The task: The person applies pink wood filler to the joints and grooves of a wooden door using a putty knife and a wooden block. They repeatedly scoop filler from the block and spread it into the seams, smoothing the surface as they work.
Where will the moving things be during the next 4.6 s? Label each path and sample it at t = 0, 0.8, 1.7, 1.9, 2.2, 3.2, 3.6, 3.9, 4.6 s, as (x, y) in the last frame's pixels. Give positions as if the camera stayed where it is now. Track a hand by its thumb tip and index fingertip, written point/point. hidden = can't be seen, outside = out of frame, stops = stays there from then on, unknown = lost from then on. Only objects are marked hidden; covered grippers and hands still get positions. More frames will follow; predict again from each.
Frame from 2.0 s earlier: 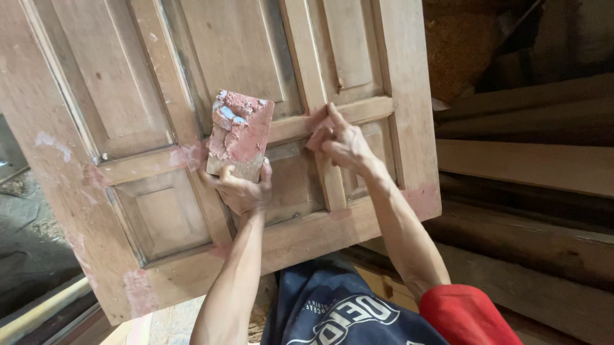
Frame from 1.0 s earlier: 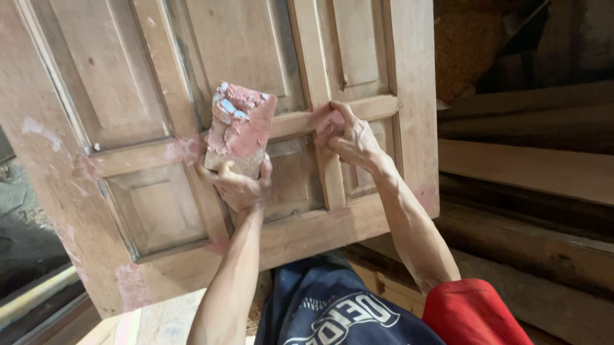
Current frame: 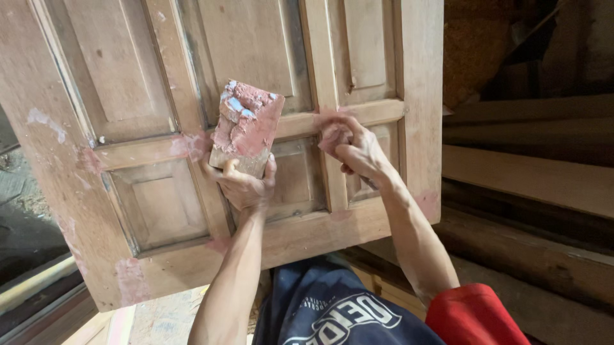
putty knife with dark handle: (342, 147) (342, 160) (357, 120) (355, 114) (347, 123) (351, 118) (355, 132) (340, 133) (320, 164)
right hand: (348, 153)/(331, 118) (342, 155)/(329, 147) (359, 106)/(352, 104) (364, 100)/(349, 97) (356, 132)/(336, 109) (332, 131)/(317, 115) (336, 135)/(312, 122) (347, 133)/(331, 117) (326, 158)/(339, 136)

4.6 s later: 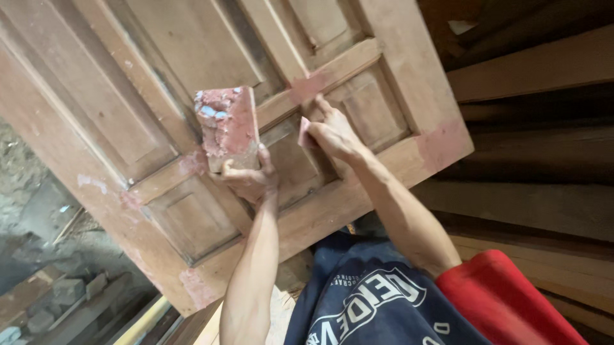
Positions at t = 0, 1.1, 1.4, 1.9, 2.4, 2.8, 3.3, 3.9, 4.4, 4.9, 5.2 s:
wooden block with pink filler: (228, 129) (229, 129) (229, 123) (232, 137) (230, 131) (228, 125) (232, 133) (282, 237) (253, 339) outside outside
putty knife with dark handle: (313, 136) (323, 103) (315, 105) (358, 192) (371, 207) (406, 197) (416, 227) (366, 246) (334, 295) (264, 300) (254, 292)
left hand: (263, 144)/(228, 159) (263, 146)/(225, 158) (265, 145)/(229, 158) (263, 145)/(227, 158) (261, 143)/(226, 157) (262, 133)/(227, 146) (261, 151)/(221, 159) (301, 255)/(266, 256) outside outside outside
right hand: (313, 128)/(324, 102) (332, 125)/(322, 105) (307, 105)/(302, 107) (358, 199)/(351, 186) (367, 210)/(369, 207) (404, 200)/(399, 203) (410, 231)/(407, 220) (355, 240)/(350, 228) (328, 291)/(327, 279) (261, 298)/(263, 293) (252, 289)/(253, 285)

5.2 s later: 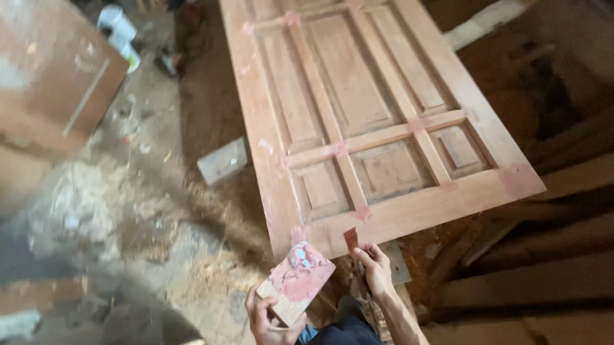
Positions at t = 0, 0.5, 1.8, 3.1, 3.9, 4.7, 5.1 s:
wooden block with pink filler: (296, 282) (214, 232) (264, 89) (365, 52) (368, 65) stops
putty knife with dark handle: (356, 255) (281, 218) (265, 111) (389, 107) (413, 108) (414, 105) (425, 100)
left hand: (300, 311)/(272, 296) (219, 258)/(192, 245) (247, 106)/(240, 83) (351, 66)/(353, 44) (349, 73)/(355, 52) stops
right hand: (356, 248)/(355, 249) (279, 208)/(280, 209) (259, 113)/(269, 105) (395, 100)/(400, 105) (405, 108)/(416, 107) (406, 104)/(417, 105) (421, 101)/(423, 99)

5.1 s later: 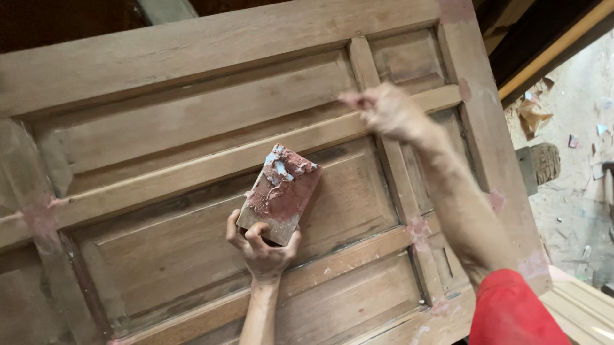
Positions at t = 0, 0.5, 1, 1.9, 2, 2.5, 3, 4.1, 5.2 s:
wooden block with pink filler: (279, 194) (278, 194) (275, 193) (69, 327) outside outside outside outside outside
putty knife with dark handle: (363, 103) (373, 91) (368, 92) (272, 287) (228, 293) (91, 166) (96, 148) (85, 134) (91, 156)
left hand: (293, 227)/(261, 224) (294, 228)/(262, 224) (291, 225)/(260, 221) outside outside outside outside outside outside
right hand: (369, 112)/(350, 104) (379, 104)/(354, 94) (357, 85)/(354, 89) (268, 278)/(267, 260) (219, 282)/(221, 262) (105, 174)/(85, 164) (109, 165)/(107, 156) (103, 147)/(92, 137) (107, 166)/(97, 163)

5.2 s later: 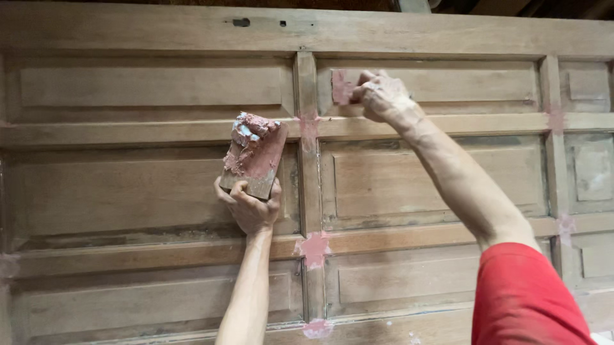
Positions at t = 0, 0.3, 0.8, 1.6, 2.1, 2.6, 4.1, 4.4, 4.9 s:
wooden block with pink filler: (253, 155) (251, 153) (248, 159) (260, 321) outside (189, 252) (196, 143) stops
putty knife with dark handle: (355, 93) (359, 98) (353, 186) (347, 322) outside (238, 304) (313, 53) (313, 57) (326, 48)
left hand: (275, 179)/(242, 180) (273, 179)/(241, 179) (263, 182)/(235, 178) outside/(267, 340) outside (181, 298)/(170, 264) (196, 173)/(150, 158) stops
right hand: (366, 102)/(352, 99) (365, 104)/(363, 102) (349, 181)/(351, 166) (338, 319)/(333, 294) outside (236, 320)/(237, 299) (320, 60)/(321, 70) (317, 63)/(315, 63) (329, 54)/(325, 53)

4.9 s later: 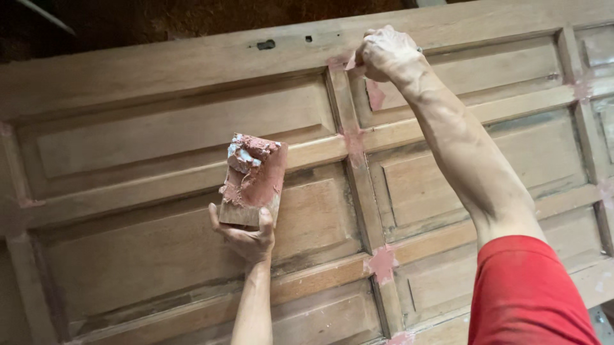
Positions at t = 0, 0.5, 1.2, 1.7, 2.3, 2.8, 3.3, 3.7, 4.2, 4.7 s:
wooden block with pink filler: (253, 180) (253, 181) (250, 174) (247, 173) (257, 166) (256, 165) (254, 167) (256, 165) (256, 164) (250, 165)
putty knife with dark handle: (363, 58) (343, 52) (285, 186) (298, 213) (312, 179) (300, 184) (354, 83) (356, 54) (367, 40) (299, 88)
left hand: (262, 212)/(210, 206) (262, 212)/(209, 205) (241, 207)/(212, 199) (233, 201)/(214, 195) (244, 195)/(220, 191) (243, 194)/(218, 190) stops
right hand: (367, 64)/(360, 63) (346, 63)/(350, 70) (285, 193)/(280, 177) (304, 222)/(299, 209) (315, 187)/(319, 175) (309, 187)/(296, 181) (361, 79)/(352, 83) (348, 63)/(345, 70) (354, 50)/(353, 53) (300, 78)/(307, 69)

